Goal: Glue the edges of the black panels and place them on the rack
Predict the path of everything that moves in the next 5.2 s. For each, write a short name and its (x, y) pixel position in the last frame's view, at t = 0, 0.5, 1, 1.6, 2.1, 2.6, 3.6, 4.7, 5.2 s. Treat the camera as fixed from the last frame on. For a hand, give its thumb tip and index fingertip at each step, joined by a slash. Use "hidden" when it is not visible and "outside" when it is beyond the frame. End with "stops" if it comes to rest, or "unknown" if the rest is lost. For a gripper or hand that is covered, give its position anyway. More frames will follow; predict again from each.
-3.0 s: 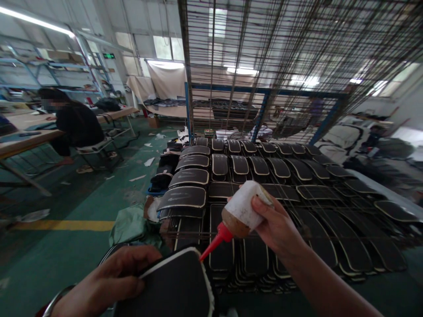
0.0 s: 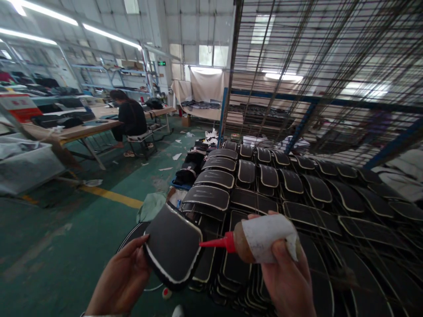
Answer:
glue bottle with red nozzle: (260, 240) (249, 261) (248, 246) (292, 214) (213, 249) (231, 241) (276, 219) (264, 247) (254, 281)
black panel with pale edging: (173, 245) (173, 243) (170, 244) (152, 211) (204, 209) (197, 227) (185, 261) (180, 274) (169, 291)
left hand: (151, 243)/(150, 232) (153, 244)/(154, 231) (147, 246)/(149, 233) (149, 230)/(144, 222) (205, 231)/(207, 222) (155, 232)/(155, 218) (156, 241)/(169, 212) (176, 270)/(188, 241) (174, 263)/(186, 241)
right hand: (279, 237)/(276, 218) (272, 266)/(264, 231) (266, 243)/(262, 220) (305, 212)/(292, 204) (232, 235)/(222, 222) (242, 219)/(227, 216) (294, 210)/(285, 196) (282, 239)/(275, 227) (276, 277)/(268, 242)

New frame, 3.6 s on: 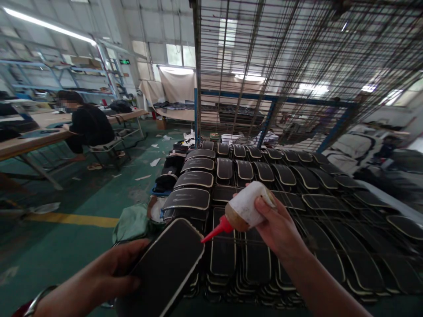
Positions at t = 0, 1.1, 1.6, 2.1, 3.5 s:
glue bottle with red nozzle: (246, 209) (238, 236) (229, 270) (230, 308) (225, 224)
black panel with pale edging: (164, 271) (156, 286) (145, 309) (140, 295) (165, 288)
left hand: (127, 259)/(142, 224) (151, 283)/(165, 249) (149, 277)/(163, 250) (142, 264)/(152, 240) (159, 271)/(166, 248)
right hand: (258, 198)/(253, 187) (251, 226)/(247, 216) (245, 261)/(240, 231) outside/(242, 251) (230, 230)/(234, 203)

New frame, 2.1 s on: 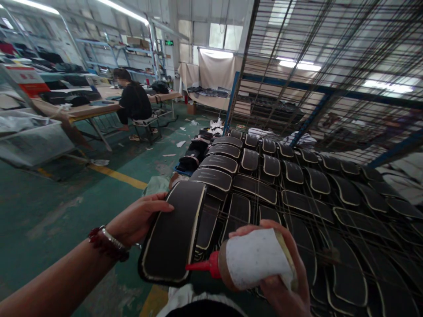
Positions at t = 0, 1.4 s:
glue bottle with red nozzle: (251, 260) (252, 200)
black panel with pale edging: (174, 232) (193, 233)
left hand: (178, 211)/(184, 198) (190, 220)/(196, 206)
right hand: (274, 274)/(268, 224) (258, 205)/(264, 185)

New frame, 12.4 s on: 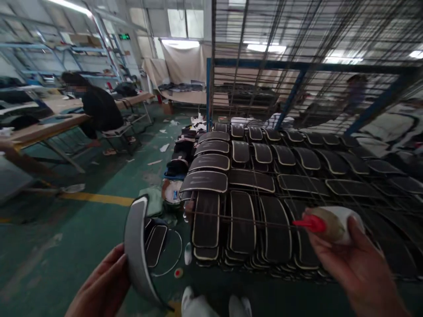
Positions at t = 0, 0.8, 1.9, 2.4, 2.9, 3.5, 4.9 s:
glue bottle with red nozzle: (332, 225) (340, 218) (346, 239) (322, 221) (313, 244) (315, 298) (314, 263)
black panel with pale edging: (139, 253) hidden (216, 275) (213, 263) (212, 271) (198, 277) (185, 243)
right hand: (340, 220)/(327, 211) (373, 207)/(345, 191) (379, 228)/(345, 201) (343, 211)/(331, 204) (339, 237)/(324, 221) (356, 308)/(316, 241) (359, 279)/(331, 228)

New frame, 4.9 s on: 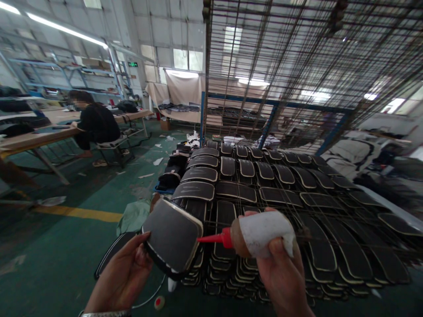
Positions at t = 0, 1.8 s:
glue bottle with red nozzle: (259, 235) (230, 253)
black panel with pale edging: (172, 238) (186, 246)
left hand: (150, 238)/(148, 231) (183, 251)/(194, 228)
right hand: (277, 237)/(272, 214) (237, 232)/(223, 229)

